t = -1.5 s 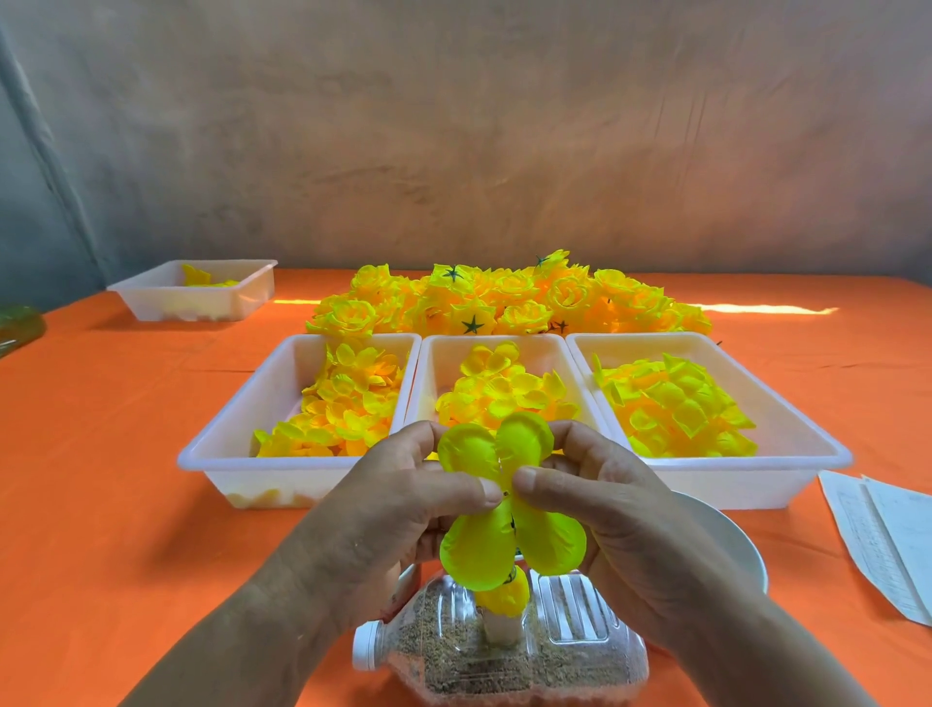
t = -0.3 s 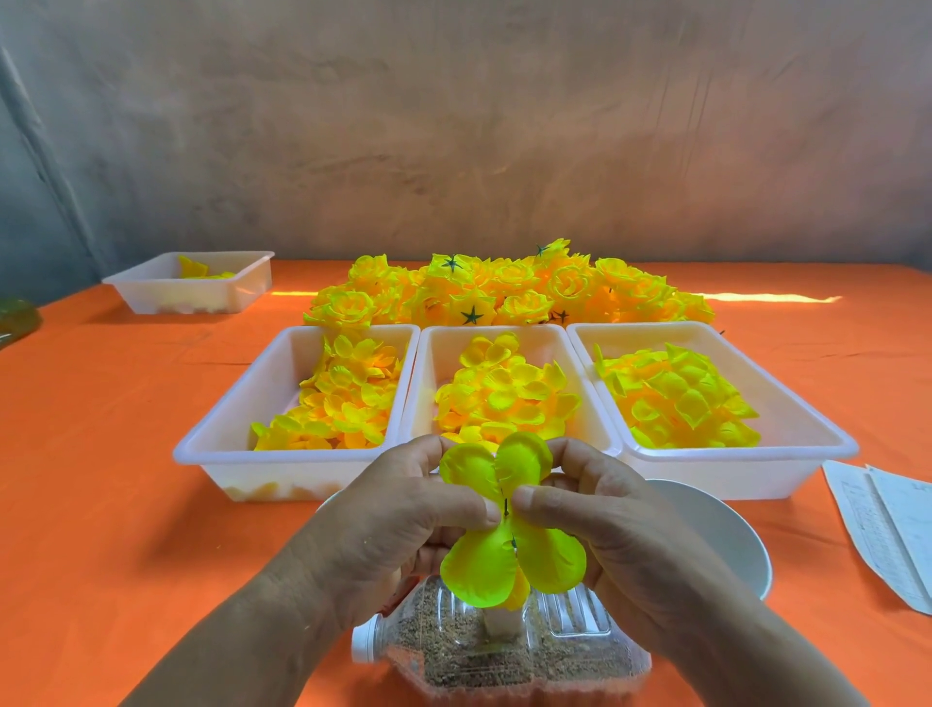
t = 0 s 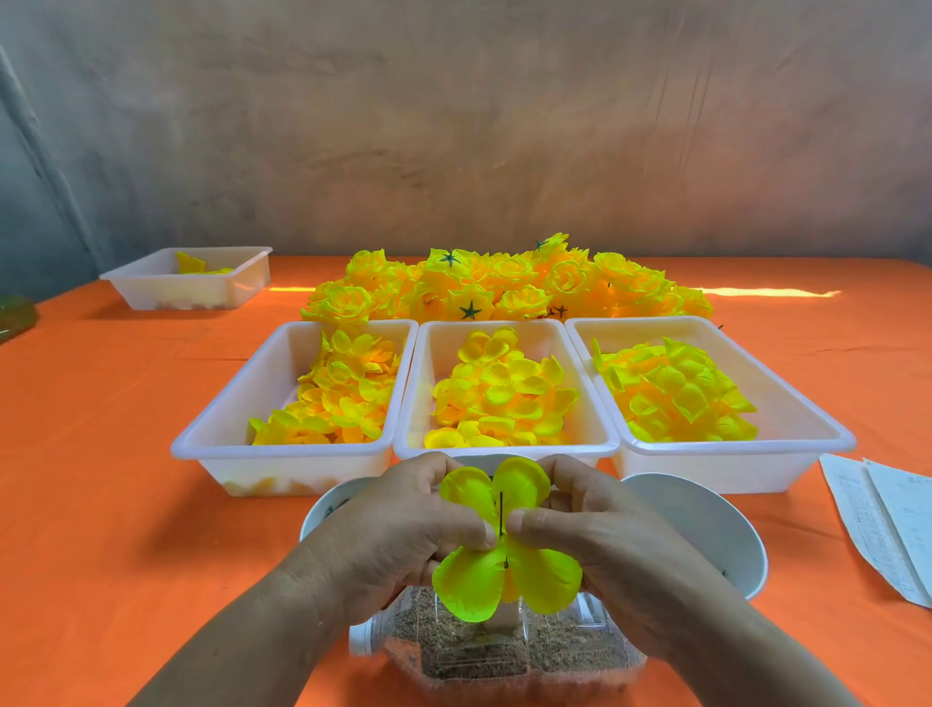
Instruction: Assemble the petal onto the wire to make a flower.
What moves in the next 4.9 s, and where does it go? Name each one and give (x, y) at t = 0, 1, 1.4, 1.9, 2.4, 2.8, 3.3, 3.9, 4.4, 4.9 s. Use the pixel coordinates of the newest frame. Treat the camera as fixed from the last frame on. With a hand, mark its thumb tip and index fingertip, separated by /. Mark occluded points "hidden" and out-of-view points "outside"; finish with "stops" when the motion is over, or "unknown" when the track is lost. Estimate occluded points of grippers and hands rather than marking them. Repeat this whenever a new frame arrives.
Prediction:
yellow rounded four-lobed petal: (504, 538) (501, 560) (502, 578) stops
yellow rounded four-lobed petal: hidden hidden hidden hidden hidden (515, 322) (507, 340) (504, 378) (501, 432) (510, 470)
left hand: (491, 543)/(495, 497) (495, 561)/(498, 516) (468, 488)/(448, 460) (465, 412)/(469, 403) (471, 428)/(475, 423) (473, 426)/(473, 423) (450, 324)/(478, 358) (499, 374)/(502, 353) (507, 451)/(485, 396) (511, 465)/(507, 441)
right hand: (503, 525)/(496, 498) (510, 548)/(509, 520) (555, 490)/(558, 485) (566, 397)/(559, 400) (536, 376)/(524, 365) (517, 328)/(529, 342) (523, 347)/(517, 329) (527, 364)/(515, 347) (528, 437)/(520, 404) (530, 471)/(529, 435)

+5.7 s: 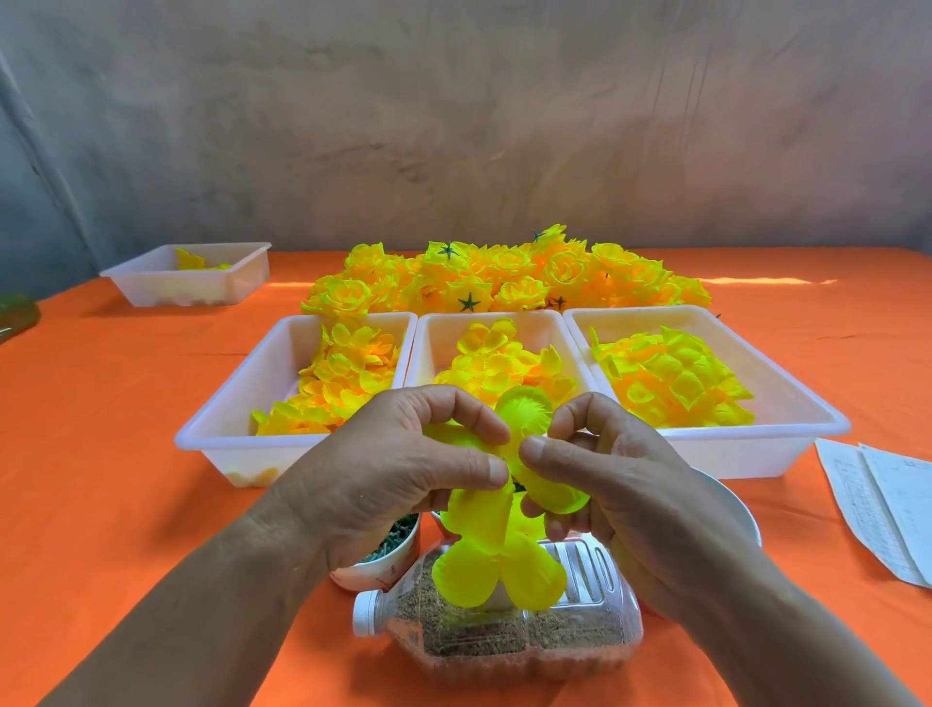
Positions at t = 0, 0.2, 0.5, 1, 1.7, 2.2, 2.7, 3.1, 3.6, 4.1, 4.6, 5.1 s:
yellow rounded four-lobed petal: (510, 464) (509, 465) (509, 468) (506, 472) (505, 475) (506, 473) (503, 474) (502, 472) (502, 471) (501, 474) stops
left hand: (517, 478)/(519, 436) (513, 488)/(513, 447) (509, 490)/(514, 445) (517, 505)/(514, 452) (505, 487)/(516, 459) (505, 489)/(513, 461) (506, 491)/(511, 463) (500, 487)/(517, 457) (501, 479)/(519, 446) (505, 487)/(514, 446) (527, 518)/(519, 454) (496, 498)/(513, 456)
right hand: (525, 452)/(547, 435) (519, 460)/(542, 439) (514, 461)/(539, 441) (511, 465)/(533, 441) (512, 467)/(531, 443) (518, 469)/(531, 440) (491, 484)/(521, 435) (514, 485)/(504, 441) stops

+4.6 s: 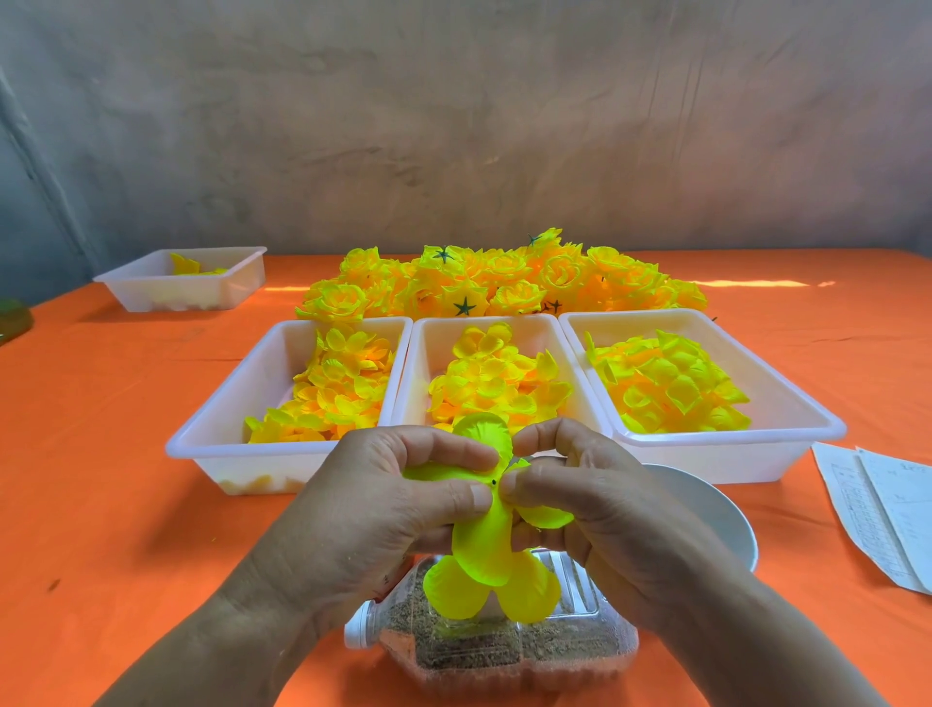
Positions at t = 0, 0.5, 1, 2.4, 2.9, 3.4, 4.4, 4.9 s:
yellow rounded four-lobed petal: (494, 485) (491, 487) (494, 517) (509, 556) (503, 559) (493, 571) stops
yellow pointed four-lobed petal: hidden hidden hidden hidden hidden hidden (661, 349) (546, 371)
left hand: (518, 529)/(510, 463) (486, 509)/(504, 465) (497, 526)/(500, 488) (576, 575)/(572, 519) (551, 573)/(559, 553) (484, 423)/(498, 405) (483, 406)/(482, 401) (446, 341)/(465, 359)
right hand: (504, 498)/(497, 449) (504, 494)/(491, 447) (494, 512)/(498, 469) (559, 482)/(566, 489) (600, 427)/(606, 436) (693, 369)/(695, 352) (662, 335)/(683, 322) (573, 355)/(579, 329)

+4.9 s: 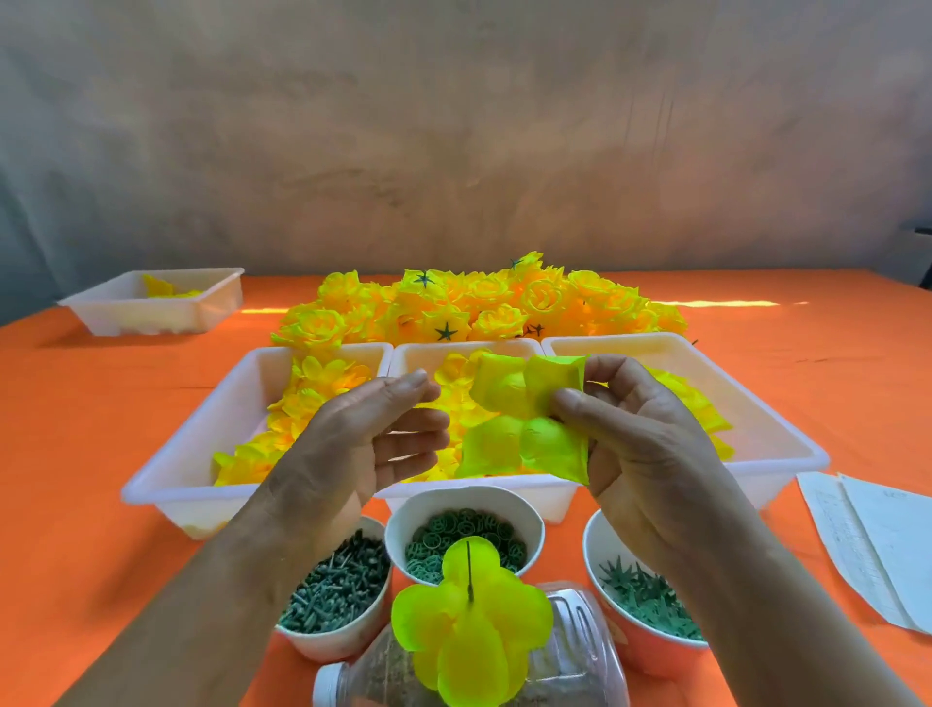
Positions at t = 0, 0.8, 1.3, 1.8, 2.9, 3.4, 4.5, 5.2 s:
yellow pointed four-lobed petal: (527, 417) (474, 496) (472, 521) (469, 532) (474, 583) (473, 588) stops
left hand: (423, 385)/(444, 401) (464, 497)/(466, 440) (474, 541)/(471, 468) (456, 543)/(467, 466) (468, 602)/(479, 519) (457, 593)/(473, 533) (458, 585)/(473, 526) (457, 578)/(464, 511)
right hand: (555, 402)/(561, 372) (473, 483)/(488, 430) (473, 506)/(485, 465) (471, 518)/(480, 473) (474, 565)/(488, 518) (477, 578)/(485, 528) (476, 570)/(480, 523) (470, 569)/(475, 515)

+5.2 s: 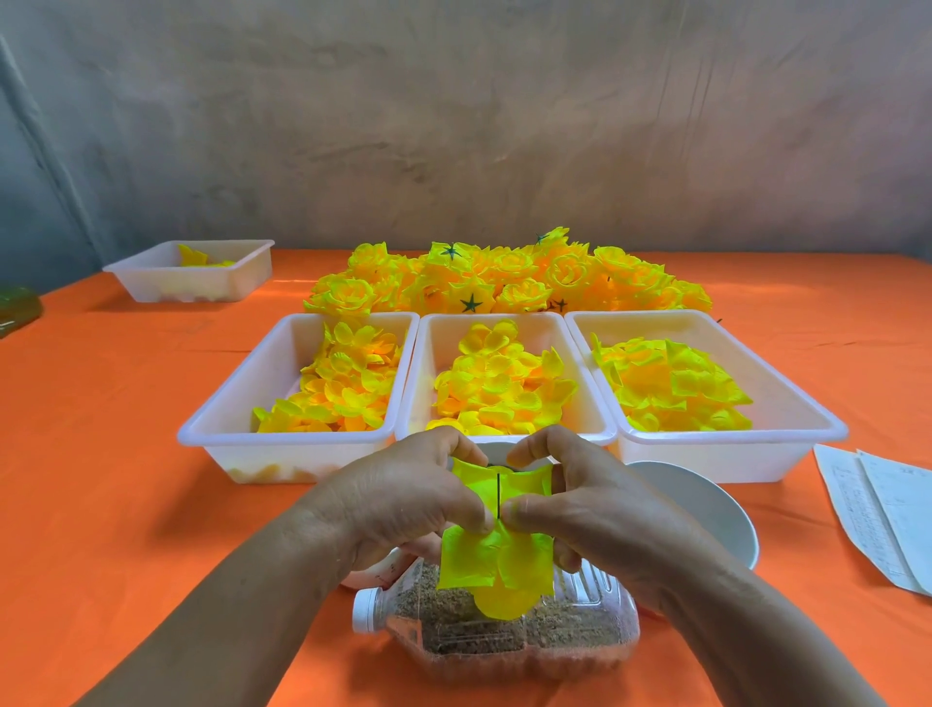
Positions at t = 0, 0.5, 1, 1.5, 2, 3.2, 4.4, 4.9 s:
yellow pointed four-lobed petal: (498, 528) (499, 533) (498, 542) (496, 557) stops
yellow pointed four-lobed petal: hidden hidden hidden hidden hidden (520, 372) (502, 412) (501, 465)
left hand: (484, 512)/(491, 457) (486, 522)/(489, 467) (492, 514)/(469, 464) (481, 412)/(479, 404) (475, 430)/(479, 422) (523, 347)/(529, 351) (509, 435)/(504, 378) (486, 468)/(499, 428)
right hand: (497, 505)/(502, 459) (506, 525)/(502, 466) (510, 524)/(523, 475) (654, 394)/(651, 389) (619, 381)/(619, 385) (534, 387)/(519, 388) (517, 409)/(493, 419) (509, 461)/(486, 472)

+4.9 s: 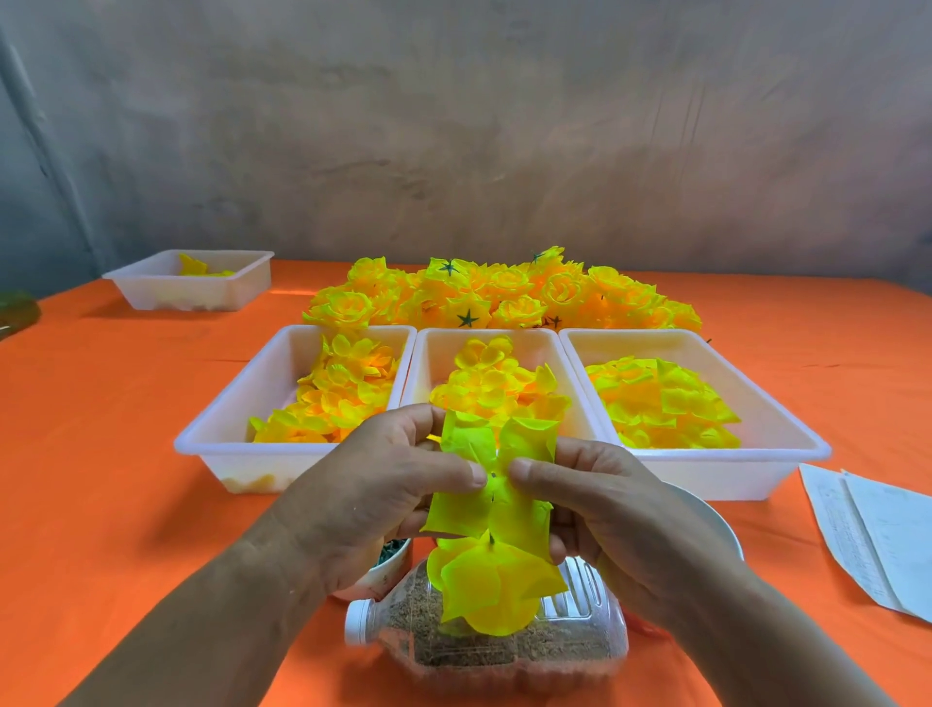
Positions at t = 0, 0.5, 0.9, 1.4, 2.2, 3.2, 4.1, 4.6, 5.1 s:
yellow pointed four-lobed petal: (495, 478) (495, 488) (493, 488) (493, 497) (489, 541) (489, 548) (467, 567) stops
yellow pointed four-lobed petal: hidden hidden hidden hidden hidden hidden hidden (688, 361) (629, 304)
left hand: (480, 481)/(493, 442) (485, 502)/(496, 449) (494, 506)/(500, 451) (488, 501)/(492, 461) (487, 534)/(490, 483) (486, 516)/(460, 471) (453, 433)/(456, 427) (456, 431)/(458, 429) (460, 415)/(456, 419)
right hand: (503, 474)/(481, 484) (504, 483)/(482, 490) (504, 481)/(482, 487) (503, 491)/(480, 493) (504, 528)/(512, 539) (515, 514)/(557, 516) (681, 379)/(701, 366) (679, 365)/(692, 367) (650, 293)/(636, 307)

